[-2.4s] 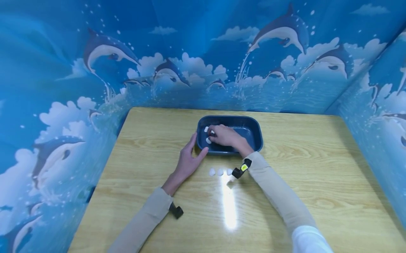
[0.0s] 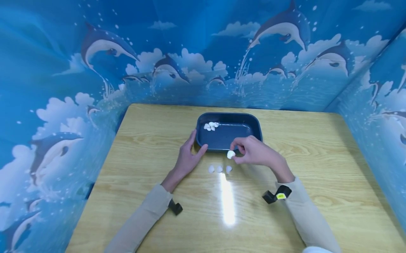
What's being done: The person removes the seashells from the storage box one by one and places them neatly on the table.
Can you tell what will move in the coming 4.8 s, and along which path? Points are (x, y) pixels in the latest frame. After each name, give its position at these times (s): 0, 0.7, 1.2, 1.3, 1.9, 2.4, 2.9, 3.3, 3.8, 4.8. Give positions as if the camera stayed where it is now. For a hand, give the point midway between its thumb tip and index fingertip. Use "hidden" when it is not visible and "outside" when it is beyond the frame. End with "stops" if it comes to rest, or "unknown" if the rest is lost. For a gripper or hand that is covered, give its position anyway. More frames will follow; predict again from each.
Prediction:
small white seashell: (231, 155) (237, 170) stops
small white seashell: (216, 124) (216, 124) (216, 124) (216, 124) (216, 124) (216, 124) (216, 124) (217, 128) (217, 137) (213, 139)
right hand: (231, 156) (238, 171) (236, 170) (235, 170) (228, 153) (222, 132) (216, 127) (214, 130) (216, 136) (213, 139)

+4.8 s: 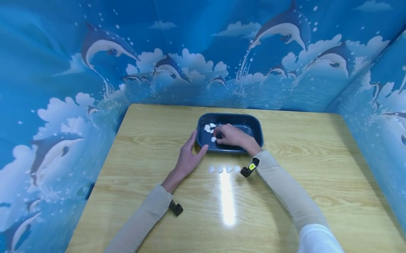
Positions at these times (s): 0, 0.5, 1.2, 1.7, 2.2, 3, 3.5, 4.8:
small white seashell: (214, 139) (212, 141) (219, 140) (220, 151) (215, 169) (210, 183) stops
right hand: (213, 139) (212, 141) (219, 141) (221, 152) (217, 170) (213, 185) (210, 185) (214, 158)

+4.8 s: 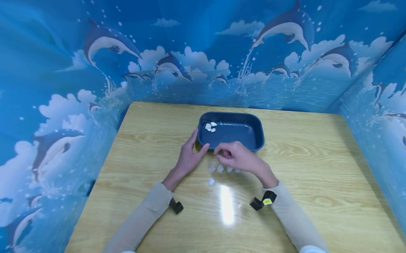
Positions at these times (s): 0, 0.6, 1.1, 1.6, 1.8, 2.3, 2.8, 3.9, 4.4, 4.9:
small white seashell: (213, 124) (213, 124) (213, 125) (218, 131) (220, 132) (221, 135) (222, 137) (222, 139) (224, 139) (227, 146)
right hand: (215, 157) (217, 129) (213, 126) (218, 133) (224, 133) (221, 134) (222, 138) (222, 139) (225, 140) (229, 148)

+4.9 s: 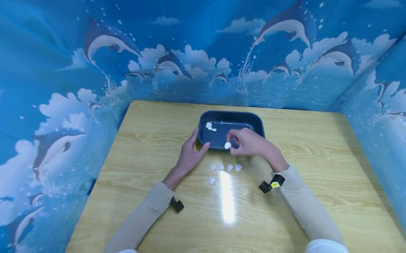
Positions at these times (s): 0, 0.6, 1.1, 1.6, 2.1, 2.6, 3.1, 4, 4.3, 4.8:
small white seashell: (228, 145) (224, 166) (222, 179) stops
right hand: (229, 147) (226, 168) (223, 181) (224, 182) (221, 173) (221, 143) (217, 129) (208, 124) (210, 125) (215, 126)

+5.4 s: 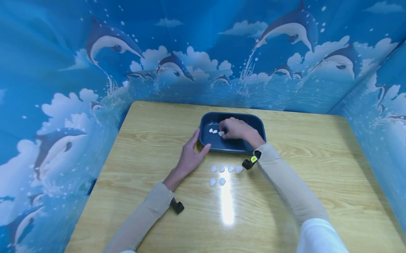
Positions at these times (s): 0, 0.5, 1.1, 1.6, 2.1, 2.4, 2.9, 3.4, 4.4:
small white seashell: (221, 134) (222, 137) (223, 140) (224, 140) (227, 139) (229, 138) (231, 150) (234, 171) (233, 182)
right hand: (220, 134) (220, 137) (222, 141) (223, 141) (226, 139) (228, 139) (231, 151) (235, 173) (232, 181)

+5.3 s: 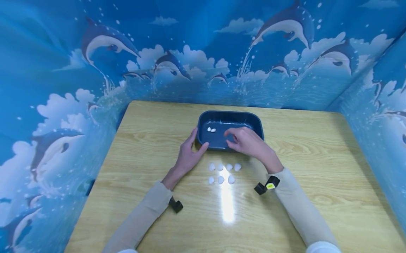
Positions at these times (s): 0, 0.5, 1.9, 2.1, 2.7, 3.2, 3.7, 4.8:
small white seashell: (213, 130) (213, 130) (221, 129) (222, 131) (222, 133) (223, 135) (226, 138) (225, 139)
right hand: (225, 139) (218, 133) (218, 129) (221, 127) (221, 133) (222, 136) (225, 140) (224, 140)

